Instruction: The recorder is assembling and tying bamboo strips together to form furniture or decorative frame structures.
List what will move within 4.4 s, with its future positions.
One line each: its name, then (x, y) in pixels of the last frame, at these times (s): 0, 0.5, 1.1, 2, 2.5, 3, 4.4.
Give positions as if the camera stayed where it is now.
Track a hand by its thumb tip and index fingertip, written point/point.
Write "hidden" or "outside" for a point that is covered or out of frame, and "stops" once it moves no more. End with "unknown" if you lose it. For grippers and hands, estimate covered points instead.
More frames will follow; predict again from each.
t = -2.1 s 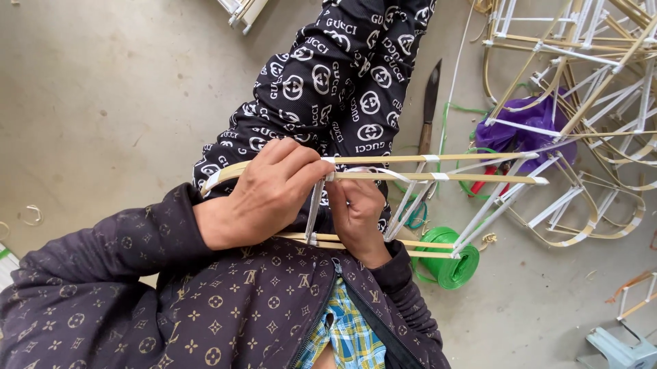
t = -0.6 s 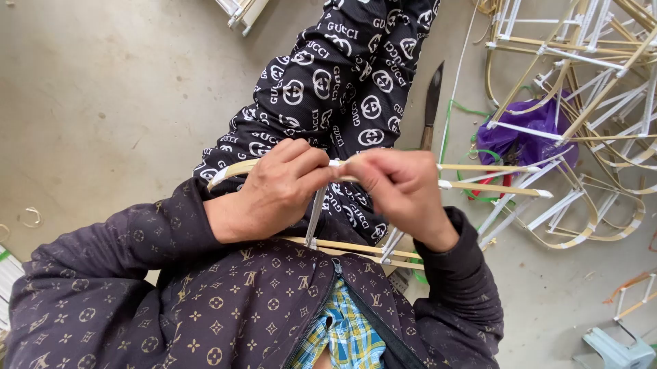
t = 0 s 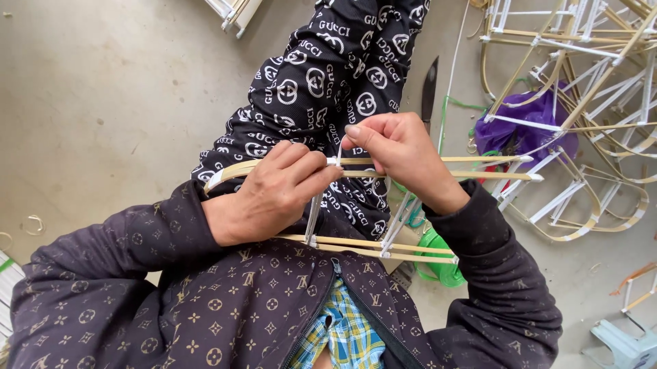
arched bamboo frame with white crossbars: (400, 213) (410, 230) (402, 224) (411, 226) (413, 200) (413, 196) (408, 200)
white binding strip: (340, 152) (390, 244) (348, 243) outside (425, 95) (405, 98) (375, 158)
left hand: (316, 182)/(338, 168) (334, 212)/(359, 193) (317, 183)/(341, 173) (329, 160)/(352, 150) (322, 156)/(340, 149) (307, 158)/(329, 147) (305, 184)/(331, 172)
right hand: (353, 132)/(348, 149) (419, 297)/(424, 275) (354, 352)/(327, 306) unknown

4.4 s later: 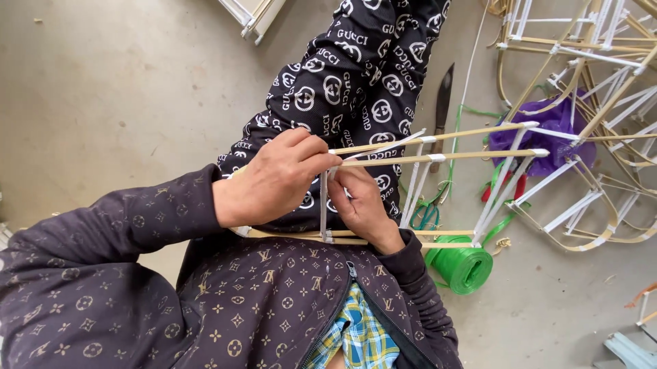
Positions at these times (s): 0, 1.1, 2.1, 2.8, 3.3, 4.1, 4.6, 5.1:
arched bamboo frame with white crossbars: (413, 190) (418, 194) (418, 202) (420, 198) (420, 197) (417, 154) (412, 188) (400, 205)
white binding strip: (380, 148) (414, 157) (444, 156) (450, 160) (451, 159) (487, 227) (377, 203) (369, 212)
left hand: (309, 173)/(334, 160) (323, 175)/(338, 167) (324, 176)/(343, 170) (328, 171)/(347, 162) (324, 171)/(345, 165) (336, 106)/(343, 97) (334, 118)/(350, 113) (336, 121)/(352, 118)
right hand: (329, 182)/(332, 184) (341, 181)/(340, 174) (337, 188)/(337, 184) (346, 172)/(340, 164) (344, 173)/(340, 162) (512, 268)/(515, 258) (386, 161)/(380, 156) (366, 130)/(366, 127)

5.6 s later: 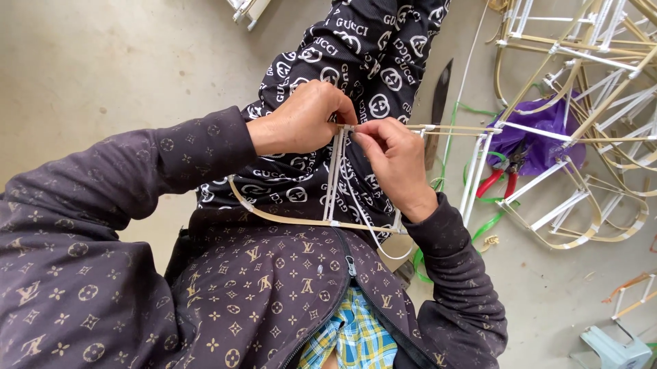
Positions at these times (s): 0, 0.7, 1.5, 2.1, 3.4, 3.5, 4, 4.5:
arched bamboo frame with white crossbars: (370, 190) (378, 200) (452, 130) (487, 208) (423, 244) (425, 244) (435, 256) (443, 288)
white binding strip: (368, 220) (362, 221) (349, 111) (379, 132) (406, 135) (415, 114) (416, 51) (336, 74)
left hand: (337, 126)/(351, 122) (338, 139)/(345, 131) (329, 111)/(340, 101) (359, 156)/(370, 146) (351, 152)/(367, 152) (352, 153)/(365, 152) (360, 156)/(358, 155) (372, 171)/(389, 168)
right hand: (360, 136)/(360, 132) (350, 141)/(354, 134) (544, 249)/(524, 235) (376, 192)/(368, 197) (387, 178)/(385, 150) (373, 158)/(371, 138) (367, 141)/(374, 138) (353, 118)/(369, 113)

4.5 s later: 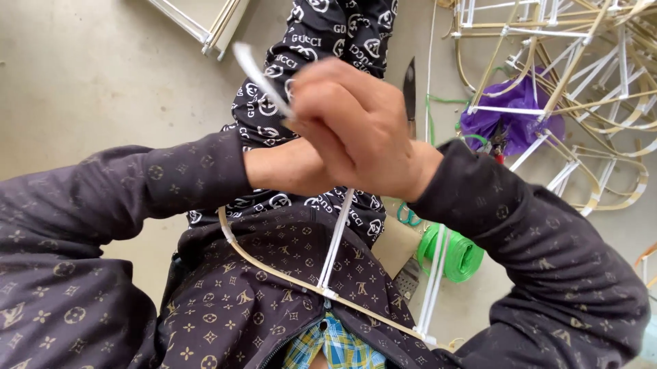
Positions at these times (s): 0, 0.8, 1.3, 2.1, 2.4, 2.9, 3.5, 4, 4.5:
arched bamboo frame with white crossbars: (433, 272) (439, 245) (456, 30) (350, 44) (362, 52) (312, 64) (338, 22) (271, 40) (298, 45)
white binding strip: (262, 82) (271, 28) (283, 35) (289, 110) (307, 110) (339, 170) (378, 155) (437, 144) (438, 144)
teal-handled scissors: (408, 214) (408, 214) (408, 214) (408, 214) (408, 214) (408, 214) (419, 210) (378, 191) (362, 176)
left hand: (348, 168)/(363, 162) (352, 140)/(361, 140) (328, 88)/(337, 54) (306, 120)/(319, 95) (314, 122)/(322, 118) (278, 64)/(288, 64) (323, 67)/(327, 49) (381, 107)/(372, 102) (367, 120)/(365, 111)
right hand: (292, 120)/(299, 112) (294, 51)/(301, 17) (445, 139)/(443, 123) (335, 136)/(330, 147) (310, 157)/(313, 168) (362, 190)/(360, 191) (413, 216)/(419, 213) (364, 229)/(358, 180) (335, 199)/(365, 158)

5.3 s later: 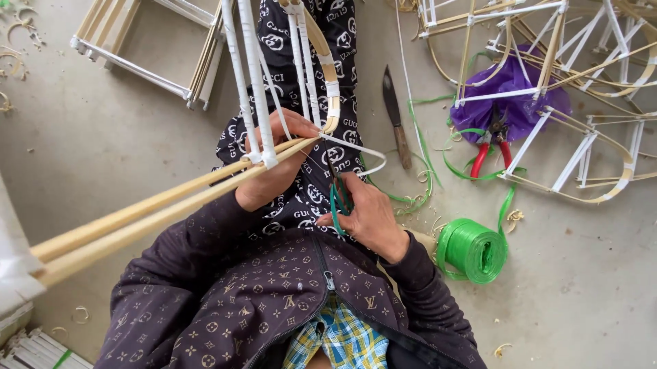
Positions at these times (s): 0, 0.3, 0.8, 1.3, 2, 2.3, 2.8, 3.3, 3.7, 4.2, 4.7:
arched bamboo frame with white crossbars: (248, 82) (260, 89) (253, 88) (252, 81) (304, 64) (332, 60) (299, 51) (414, 57) (390, 42) (448, 16) (512, 85)
white binding strip: (378, 156) (385, 155) (377, 157) (376, 103) (379, 89) (379, 89) hidden hidden hidden hidden hidden
teal-handled scissors: (336, 195) (335, 194) (333, 196) (338, 194) (373, 144) (380, 157) (421, 215) stops
wooden-handled knife: (395, 116) (395, 116) (395, 116) (395, 116) (395, 116) (395, 116) (395, 116) (395, 116) (395, 116) (395, 116) (388, 135)
left hand: (319, 139)/(314, 137) (323, 142)/(316, 140) (319, 139)/(312, 138) (317, 143)/(310, 140) (307, 164)/(312, 151) (309, 165)/(316, 154) (268, 139)/(274, 110) (286, 102)/(313, 67) (297, 69)/outside (363, 28)/outside (418, 84)/(426, 54)
right hand: (316, 223)/(341, 184) (314, 220)/(340, 182) (313, 226)/(337, 184) (323, 207)/(338, 198) (381, 188)/(392, 137) (383, 174)/(395, 155) (424, 204)/(439, 190) (440, 15)/(446, 10) outside/(452, 30) (535, 54)/(556, 26) (385, 168)/(395, 160)

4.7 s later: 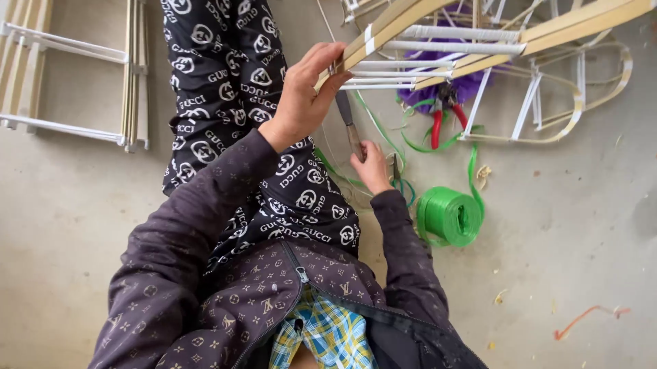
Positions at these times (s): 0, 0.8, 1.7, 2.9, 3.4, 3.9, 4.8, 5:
arched bamboo frame with white crossbars: (431, 56) (414, 79) (414, 70) (418, 71) (416, 79) (412, 78) (353, 66) (341, 38)
wooden-handled knife: (349, 123) (393, 132) (460, 113) (326, 116) (405, 113) (405, 115) (385, 177) (389, 188)
left hand: (346, 74)/(344, 45) (325, 104)/(331, 69) (326, 102)/(335, 73) (318, 106)/(310, 99) (317, 108)/(311, 100) (317, 108)/(310, 100) (308, 91)/(306, 77) (287, 70)/(294, 67)
right hand: (354, 156)/(362, 145) (387, 193)/(410, 162) (449, 161)/(471, 131) (341, 165)/(348, 139) (400, 148)/(417, 125) (398, 157)/(413, 135) (378, 224)/(395, 205) (383, 223)/(396, 208)

